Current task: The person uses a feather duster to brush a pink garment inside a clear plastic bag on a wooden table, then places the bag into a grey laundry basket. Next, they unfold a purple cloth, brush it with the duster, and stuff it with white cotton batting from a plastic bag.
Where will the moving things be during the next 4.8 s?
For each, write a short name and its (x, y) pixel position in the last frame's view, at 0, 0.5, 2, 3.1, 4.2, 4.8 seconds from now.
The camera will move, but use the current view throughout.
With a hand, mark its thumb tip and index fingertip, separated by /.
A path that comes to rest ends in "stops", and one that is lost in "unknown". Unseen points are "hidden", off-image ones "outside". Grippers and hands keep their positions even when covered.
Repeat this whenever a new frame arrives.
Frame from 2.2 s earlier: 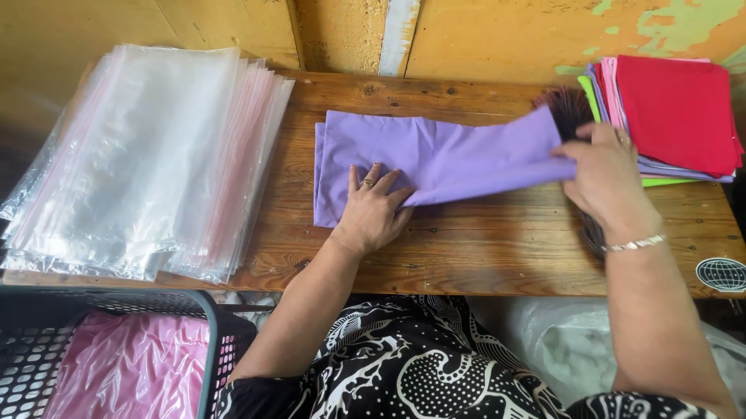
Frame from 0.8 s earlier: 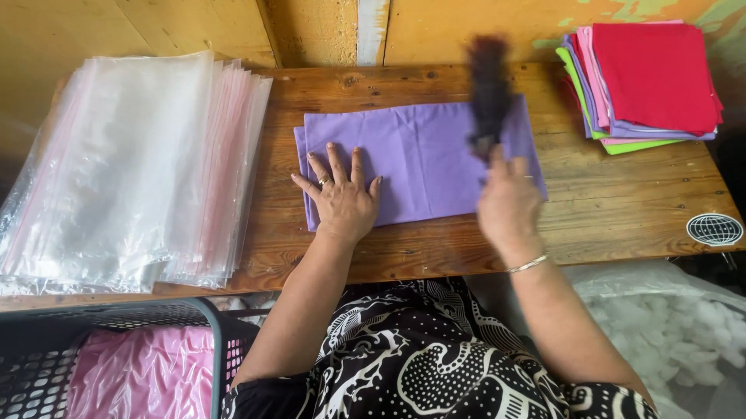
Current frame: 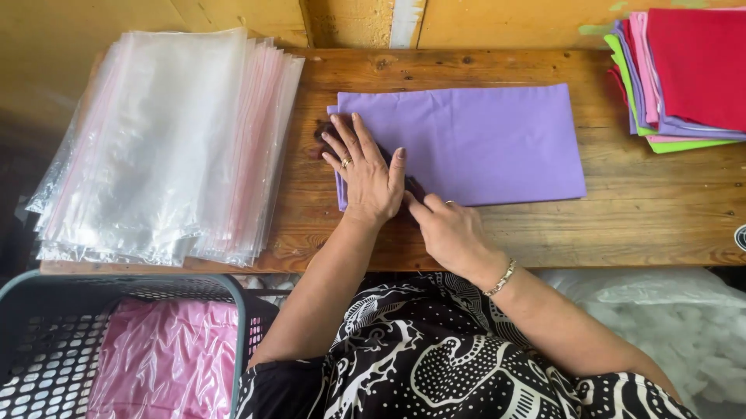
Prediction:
purple cloth cushion cover: (457, 147) (454, 137) (450, 140) (444, 146) (443, 171) (456, 174)
dark feather duster: (408, 186) (397, 135) (588, 136) (619, 140) stops
left hand: (404, 148)/(354, 115) (412, 151)/(368, 122) (403, 161)/(372, 130) (355, 118)/(326, 92) (409, 178)/(397, 145) (391, 147)/(381, 134)
right hand: (425, 214)/(417, 200) (447, 188)/(442, 178) (582, 188)/(589, 165) (529, 89)/(553, 72) (492, 169)/(502, 156) (523, 161)/(537, 162)

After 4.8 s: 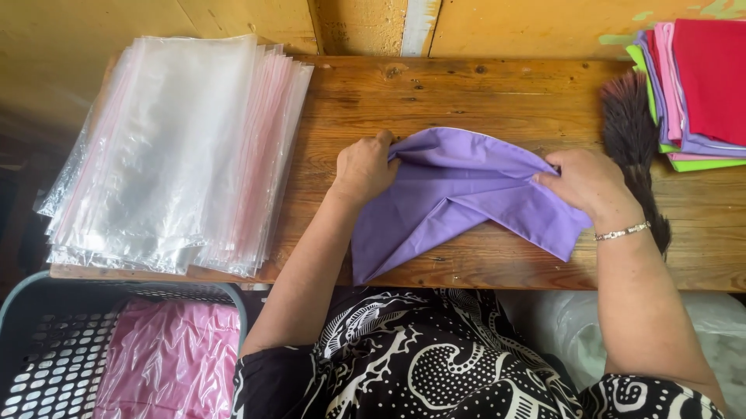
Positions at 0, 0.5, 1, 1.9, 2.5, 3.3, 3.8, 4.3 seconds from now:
purple cloth cushion cover: (464, 189) (511, 66) (504, 220) (496, 159) (481, 165) (468, 164) stops
dark feather duster: (634, 157) (634, 157) (634, 157) (634, 157) (634, 157) (630, 144) (602, 89) (500, 103)
left hand: (398, 160)/(388, 146) (389, 124)/(393, 112) (399, 156)/(392, 134) (401, 256)/(408, 248) (396, 137)/(382, 120) (413, 156)/(398, 117) (421, 190)/(401, 153) (418, 196)/(404, 158)
right hand: (533, 178)/(548, 179) (576, 122)/(577, 109) (697, 177)/(704, 173) (591, 242)/(589, 221) (496, 181)/(519, 153) (609, 184)/(629, 170) (592, 180)/(601, 163) (526, 158)/(530, 134)

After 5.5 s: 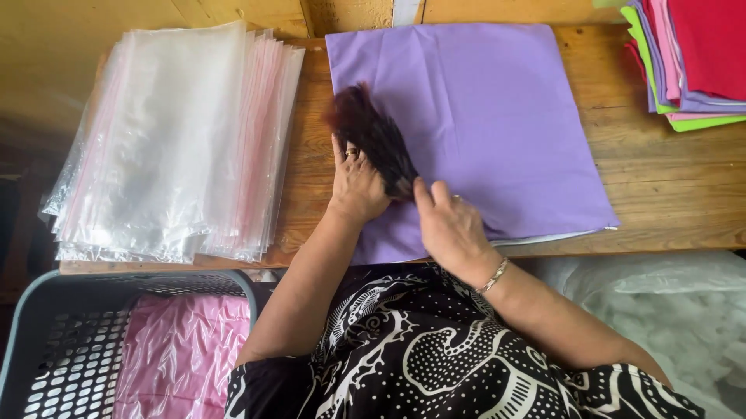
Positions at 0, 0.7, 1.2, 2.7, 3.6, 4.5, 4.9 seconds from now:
purple cloth cushion cover: (469, 140) (474, 133) (463, 138) (465, 157) (459, 125) (440, 123) (436, 127)
dark feather duster: (379, 145) (416, 141) (576, 87) (530, 66) (435, 126) (636, 115) (636, 115)
left hand: (400, 181)/(387, 143) (457, 247)/(447, 234) (443, 164)/(418, 133) (404, 117)/(385, 89) (412, 161)/(387, 128) (488, 206)/(478, 207) (471, 168)/(470, 179)
right hand: (430, 212)/(418, 184) (460, 195)/(456, 171) (577, 154)/(585, 127) (535, 135)/(533, 117) (473, 193)/(462, 162) (525, 202)/(518, 192) (514, 188)/(514, 176)

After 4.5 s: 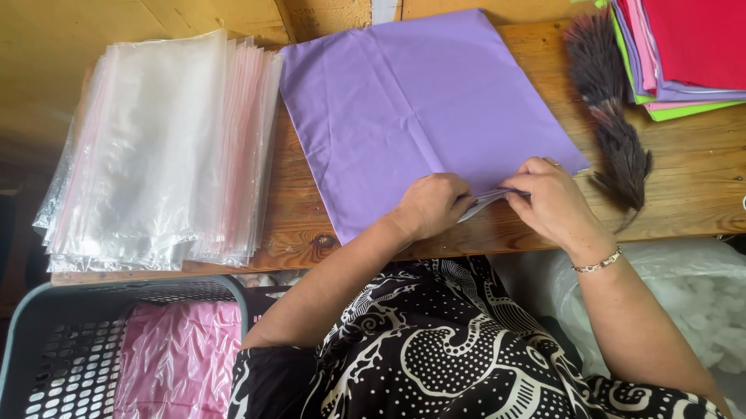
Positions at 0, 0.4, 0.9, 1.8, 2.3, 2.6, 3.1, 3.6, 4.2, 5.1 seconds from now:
purple cloth cushion cover: (422, 122) (418, 127) (430, 133) (457, 110) (422, 137) (418, 121) (420, 127) (411, 124) (428, 126) (416, 20)
left hand: (472, 203)/(463, 205) (454, 166)/(455, 176) (437, 186)/(422, 160) (404, 111)/(410, 111) (347, 110)/(322, 104) (432, 183)/(418, 144) (345, 147)/(349, 110) (362, 141)/(317, 108) (326, 141)/(337, 131) (346, 77)/(337, 104)
right hand: (509, 198)/(502, 188) (497, 184)/(496, 172) (556, 146)/(555, 115) (439, 191)/(444, 189) (470, 160)/(477, 111) (472, 108)/(465, 95) (509, 78)/(514, 70) (460, 106)/(459, 104) (525, 90)/(497, 89) unknown

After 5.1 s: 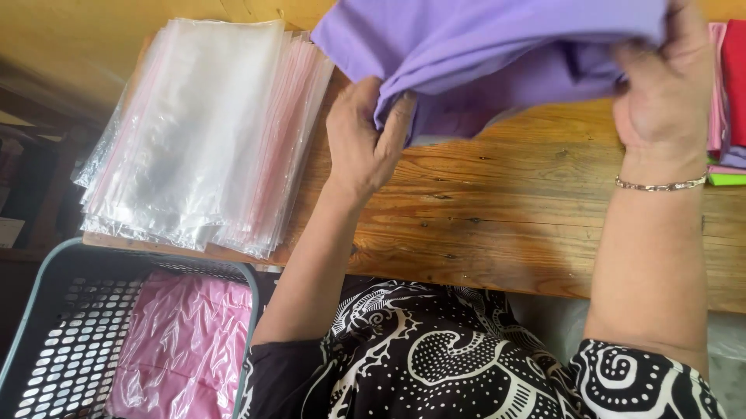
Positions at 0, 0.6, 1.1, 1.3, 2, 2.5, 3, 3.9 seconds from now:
purple cloth cushion cover: (490, 52) (480, 147) (475, 143) (480, 139) (482, 156) (490, 147) (488, 148) (475, 160)
left hand: (407, 97)/(390, 120) (412, 139)/(416, 151) (401, 141)/(382, 134) (445, 187)/(437, 159) (480, 241)/(472, 227) (458, 175)/(469, 142) (470, 197)/(472, 140) (542, 229)/(559, 194)

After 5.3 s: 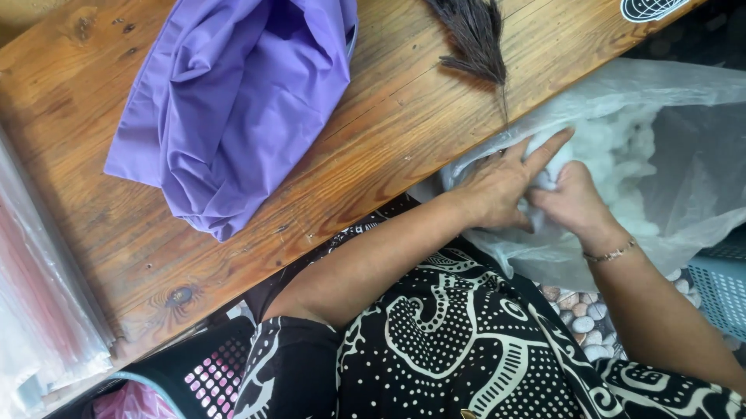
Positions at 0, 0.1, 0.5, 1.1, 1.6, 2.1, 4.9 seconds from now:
clump of white cotton batting: (577, 163) (567, 168) (565, 181) (562, 184) (559, 171) (560, 181) (631, 162)
left hand: (528, 229)/(561, 135) (514, 212)/(539, 150) (500, 199)/(520, 134) (487, 193)/(536, 136) (524, 178)/(520, 145) (539, 164)/(523, 172) (580, 248)/(531, 141)
right hand: (528, 192)/(530, 190) (513, 194)/(511, 180) (608, 124)/(650, 123) (576, 148)/(577, 151) (509, 197)/(528, 165) (517, 211)/(520, 190) unknown

